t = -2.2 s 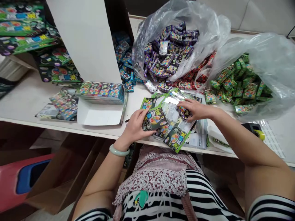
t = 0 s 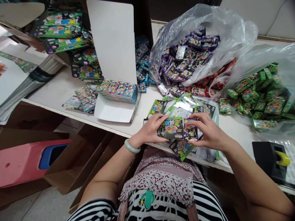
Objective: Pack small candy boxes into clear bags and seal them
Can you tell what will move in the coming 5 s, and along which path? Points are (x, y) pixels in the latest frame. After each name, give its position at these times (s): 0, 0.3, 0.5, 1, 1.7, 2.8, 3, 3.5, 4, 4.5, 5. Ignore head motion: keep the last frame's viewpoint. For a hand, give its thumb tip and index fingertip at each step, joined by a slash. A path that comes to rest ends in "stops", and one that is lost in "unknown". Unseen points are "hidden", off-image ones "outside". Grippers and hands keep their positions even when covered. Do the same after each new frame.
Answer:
black and green printed clear bag: (171, 128) (170, 127) (166, 122) (172, 127) (172, 124) (146, 123) (148, 123) (153, 118) (168, 132) (175, 135) (180, 155)
small blue candy box: hidden hidden hidden hidden hidden (148, 93) (148, 92) (168, 94) (184, 134) (186, 127) (188, 135)
left hand: (169, 142)/(170, 115) (168, 141)/(170, 114) (165, 136)/(165, 110) (169, 140)/(172, 114) (171, 137)/(171, 112) (151, 139)/(142, 109) (151, 139)/(143, 109) (155, 133)/(148, 108) (166, 145)/(166, 117) (177, 141)/(173, 122) (178, 151)/(178, 131)
right hand: (188, 141)/(185, 125) (188, 140)/(185, 124) (190, 144)/(187, 126) (188, 138)/(184, 120) (184, 129)/(180, 118) (152, 95)/(151, 95) (153, 99)/(144, 90) (166, 106)/(160, 84) (182, 142)/(175, 120) (188, 135)/(187, 123) (194, 143)/(200, 133)

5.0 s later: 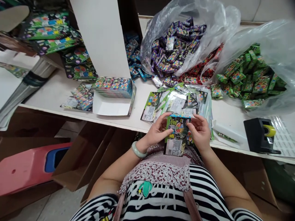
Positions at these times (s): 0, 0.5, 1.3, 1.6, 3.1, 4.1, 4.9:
small blue candy box: (182, 117) (177, 118) (177, 121) (177, 123) hidden hidden hidden
white sticker strip: (228, 131) (228, 131) (228, 131) (228, 131) (223, 126) (231, 124) (220, 113)
left hand: (173, 131)/(172, 114) (171, 119)/(172, 114) (172, 122)/(171, 123) (172, 126)/(172, 125) (170, 118)/(170, 116) (170, 118)/(170, 116) (169, 117)/(171, 114)
right hand: (188, 124)/(192, 115) (185, 121)/(184, 117) (183, 121)/(184, 121) (183, 127)/(185, 127) (230, 137)/(231, 125) (239, 129)/(237, 122) (232, 113)/(229, 111)

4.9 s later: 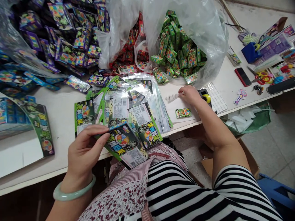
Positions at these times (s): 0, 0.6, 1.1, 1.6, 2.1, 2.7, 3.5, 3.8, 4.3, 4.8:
black and green printed clear bag: (125, 145) (126, 146) (122, 155) (119, 155) (122, 153) outside hidden hidden hidden hidden
left hand: (108, 135)/(106, 131) (109, 134)/(108, 131) (113, 134)/(113, 135) (102, 135)/(108, 138) (118, 132)/(111, 133) outside (119, 136)/(113, 122) (142, 137)/(132, 117) (141, 133)/(127, 113) (138, 129)/(128, 112)
right hand: (181, 95)/(178, 93) (182, 89)/(184, 89) (115, 131)/(124, 132) (111, 131)/(120, 128) (115, 127)/(122, 127) (106, 124)/(112, 115) (139, 116)/(132, 102) (143, 120)/(134, 106) (140, 117)/(132, 98) (137, 109)/(140, 106)

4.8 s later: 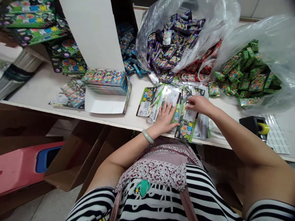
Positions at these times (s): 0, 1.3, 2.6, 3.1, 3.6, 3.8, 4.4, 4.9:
black and green printed clear bag: (187, 123) (171, 118) (173, 138) (172, 139) (175, 135) (172, 133) stops
white sticker strip: hidden (229, 129) (229, 129) (229, 129) (229, 129) (229, 129) (225, 121) (219, 110)
left hand: (180, 123)/(178, 107) (167, 107)/(168, 100) (172, 116)/(169, 117) (170, 123)/(168, 123) (171, 116)/(170, 116) (168, 114)/(167, 113) (169, 115)/(170, 113) (170, 113)/(170, 112)
right hand: (186, 107)/(190, 106) (177, 118)/(181, 120) (182, 119)/(185, 118) (181, 125)/(182, 125) (188, 120)/(187, 116) (221, 129)/(221, 128) (236, 125)/(231, 122) (227, 109)/(225, 110)

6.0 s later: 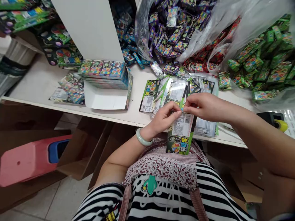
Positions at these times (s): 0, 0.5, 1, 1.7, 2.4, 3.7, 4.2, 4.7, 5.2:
black and green printed clear bag: (181, 133) (178, 134) (193, 133) (173, 95) (173, 99) (159, 103) (159, 103) (161, 104) (165, 107)
small green candy box: hidden hidden hidden hidden (217, 93) (189, 121) (188, 120) (186, 100) (188, 103)
left hand: (181, 112)/(179, 115) (184, 114)/(179, 113) (187, 116)/(183, 109) (160, 95)/(150, 88) (157, 105)/(151, 94) (189, 138)/(193, 106) (174, 134)/(179, 102) (160, 116)/(163, 92) (163, 119)/(165, 92)
right hand: (180, 110)/(189, 112) (181, 110)/(188, 113) (181, 109)/(182, 111) (267, 77)/(279, 71) (221, 96)/(222, 92) (190, 134)/(191, 112) (189, 130)/(189, 113) (183, 111)/(185, 94) (188, 113)/(190, 96)

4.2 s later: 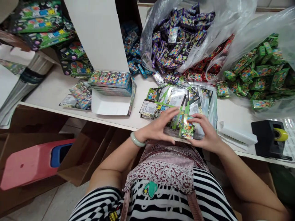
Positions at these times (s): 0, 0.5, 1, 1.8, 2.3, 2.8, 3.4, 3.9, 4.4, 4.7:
black and green printed clear bag: (157, 110) (162, 111) (165, 114) (166, 116) (168, 112) (167, 109) (168, 109) (161, 103) (157, 97) (159, 98)
small green candy box: (187, 127) (185, 108) (187, 110) (183, 122) (182, 116) hidden hidden hidden hidden hidden
left hand: (173, 140)/(178, 109) (160, 122)/(164, 100) (163, 125)/(165, 99) (164, 128)/(168, 105) (166, 123)/(168, 102) (168, 121)/(169, 100) (170, 123)/(171, 101) (164, 118)/(161, 94) (162, 114)/(158, 89) (164, 115)/(160, 90)
right hand: (188, 137)/(188, 120) (183, 118)/(184, 102) (187, 120)/(188, 104) (183, 132)/(182, 118) (184, 120)/(183, 110) (186, 109)/(185, 98) (180, 110)/(181, 97) (217, 50)/(215, 49) (221, 56)/(225, 51) (214, 58)/(225, 48)

